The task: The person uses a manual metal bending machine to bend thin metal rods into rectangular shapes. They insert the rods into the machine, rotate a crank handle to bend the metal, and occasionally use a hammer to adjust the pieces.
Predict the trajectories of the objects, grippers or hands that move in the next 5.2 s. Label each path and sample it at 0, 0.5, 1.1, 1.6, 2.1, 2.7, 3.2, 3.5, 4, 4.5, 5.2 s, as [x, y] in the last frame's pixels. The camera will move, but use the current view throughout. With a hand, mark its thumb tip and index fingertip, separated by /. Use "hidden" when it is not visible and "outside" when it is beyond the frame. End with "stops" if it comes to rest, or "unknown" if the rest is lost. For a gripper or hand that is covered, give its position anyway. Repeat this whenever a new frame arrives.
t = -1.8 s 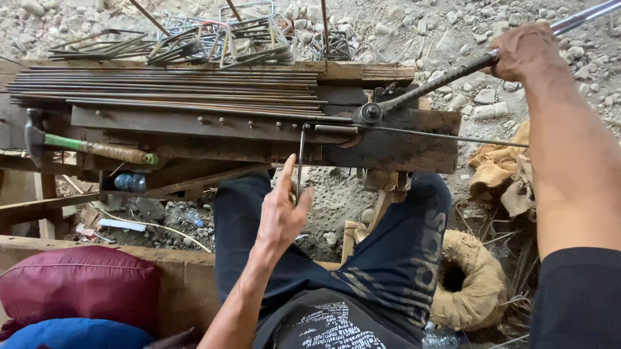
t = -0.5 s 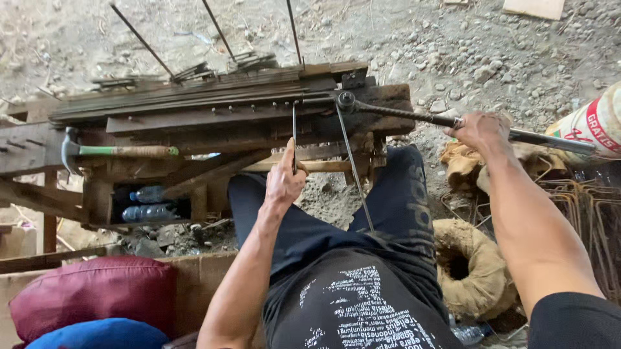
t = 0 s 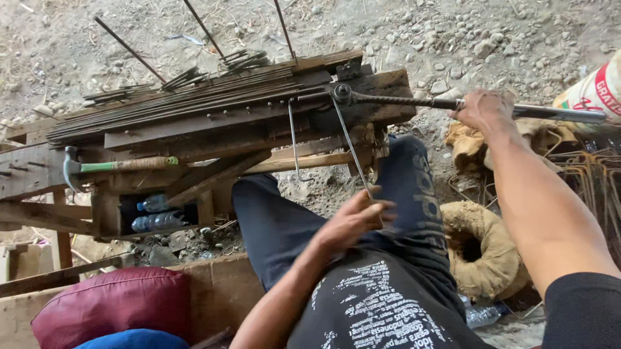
long metal bender handle: [462, 105] [468, 126] [464, 125] [463, 130] [464, 126] [424, 79] [385, 4] outside outside stops
thin bent metal rod: [334, 101] [334, 104] [331, 100] [333, 101] [329, 103] [313, 83] [304, 77] [310, 73] [284, 101] [290, 124] [304, 128]
left hand: [375, 205]/[373, 191] [357, 210]/[361, 207] [357, 213]/[364, 205] [353, 214]/[360, 208] [356, 221]/[363, 210] [335, 136]/[348, 150] [283, 82]/[290, 80] [286, 91]/[292, 91] [243, 123]/[252, 117] [252, 150]/[265, 141] [257, 156]/[272, 142]
right hand: [453, 112]/[479, 133] [447, 136]/[481, 135] [448, 133]/[473, 137] [448, 139]/[472, 138] [448, 132]/[471, 129] [347, 137]/[340, 126] [321, 59]/[331, 65] [326, 30]/[334, 44] [414, 79]/[396, 85] [453, 100]/[433, 106] [444, 99]/[427, 109]

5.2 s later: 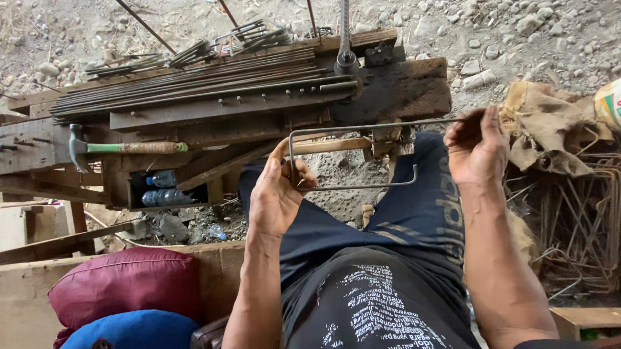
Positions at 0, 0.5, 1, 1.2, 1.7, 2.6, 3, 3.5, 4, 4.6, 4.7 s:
long metal bender handle: [344, 12] [344, 12] [344, 12] [344, 12] [344, 12] [344, 12] [344, 12] outside outside outside outside
thin bent metal rod: [328, 130] [329, 131] [312, 98] [295, 83] [298, 88] [297, 90] [298, 92] [298, 92] [301, 90] [303, 88] [305, 82]
left hand: [275, 160]/[291, 142] [291, 166]/[288, 141] [278, 138]/[268, 114] [263, 123]/[257, 101] [265, 115]/[262, 95] [265, 114]/[263, 93] [264, 115]/[261, 96] [263, 115]/[259, 96] [264, 114]/[259, 96] [268, 111]/[258, 89] [291, 113]/[285, 89]
right hand: [494, 107]/[471, 116] [484, 112]/[460, 119] [454, 69]/[431, 77] [431, 50]/[411, 59] [414, 62]/[407, 69] [383, 68]/[383, 63] [369, 37]/[335, 21] [342, 9]/outside [455, 0]/[447, 11] [475, 15]/[458, 2] [466, 16]/[459, 3]

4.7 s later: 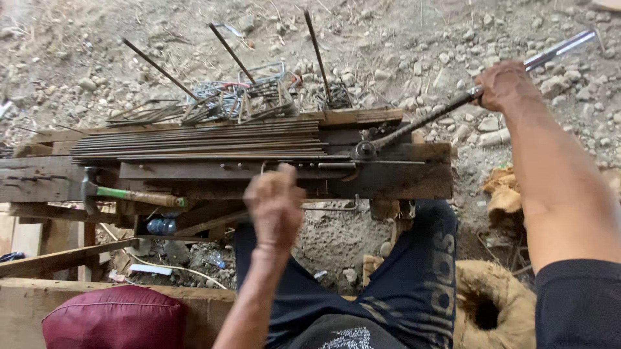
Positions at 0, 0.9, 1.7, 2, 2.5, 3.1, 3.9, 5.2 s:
long metal bender handle: [477, 92] [498, 115] [518, 208] [516, 233] [509, 265] [512, 232] [514, 229] [514, 223]
left hand: [292, 190]/[289, 168] [362, 212]/[356, 213] [358, 217]/[356, 216] [356, 215]/[357, 218] [358, 215]/[355, 218] [354, 217]/[360, 215] [355, 223]/[357, 213] [295, 213]/[291, 173]
right hand: [483, 101]/[477, 87] [503, 125]/[501, 107] [501, 209]/[528, 217] [494, 231]/[521, 237] [493, 256]/[508, 261] [495, 233]/[515, 237] [496, 229]/[520, 237] [502, 227]/[519, 224]

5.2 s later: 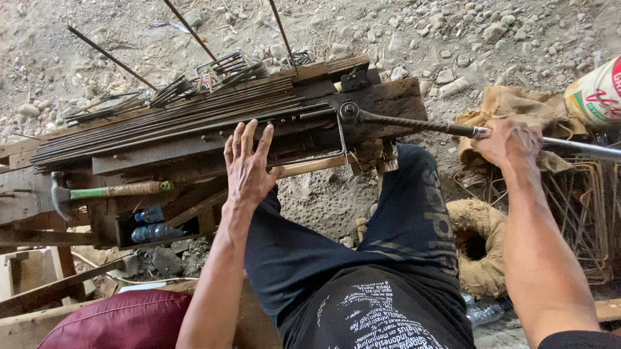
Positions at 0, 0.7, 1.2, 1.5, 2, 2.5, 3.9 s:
long metal bender handle: [480, 133] [479, 125] [480, 129] [481, 130] [480, 132] [479, 124] [416, 30]
thin bent metal rod: [293, 116] [274, 121] [312, 114] [294, 136] [332, 141] [338, 144] [344, 142]
left hand: [282, 170]/[270, 128] [229, 120]/[247, 104] [253, 131]/[263, 127] [276, 177]/[289, 158] [352, 203]/[334, 180] [356, 202]/[337, 164] [358, 199]/[346, 167]
right hand: [471, 143]/[484, 137] [475, 137]/[485, 141] [473, 138]/[482, 134] [477, 139]/[485, 138] [469, 139]/[480, 141] [473, 133]/[484, 132] [435, 23]/[438, 30]

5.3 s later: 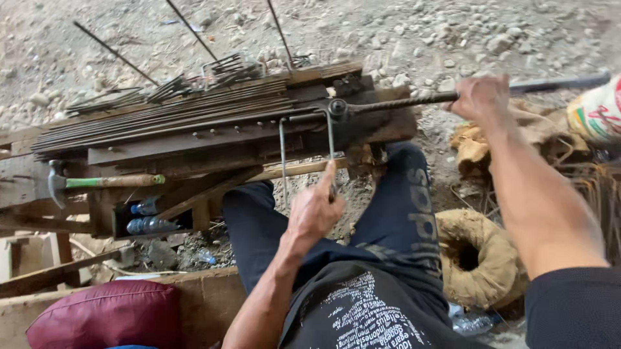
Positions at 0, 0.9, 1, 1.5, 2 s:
long metal bender handle: [460, 95] [460, 156] [460, 147] [462, 151] [481, 148]
thin bent metal rod: [331, 143] [329, 147] [328, 143] [333, 123] [296, 137]
left hand: [338, 196]/[331, 159] [339, 198]/[333, 161] [337, 188]/[336, 152] [312, 118]/[329, 111] [241, 171]/[240, 163]
right hand: [435, 106]/[463, 113] [448, 163]/[465, 169] [450, 153]/[464, 159] [455, 154]/[466, 159] [385, 139]/[351, 118]

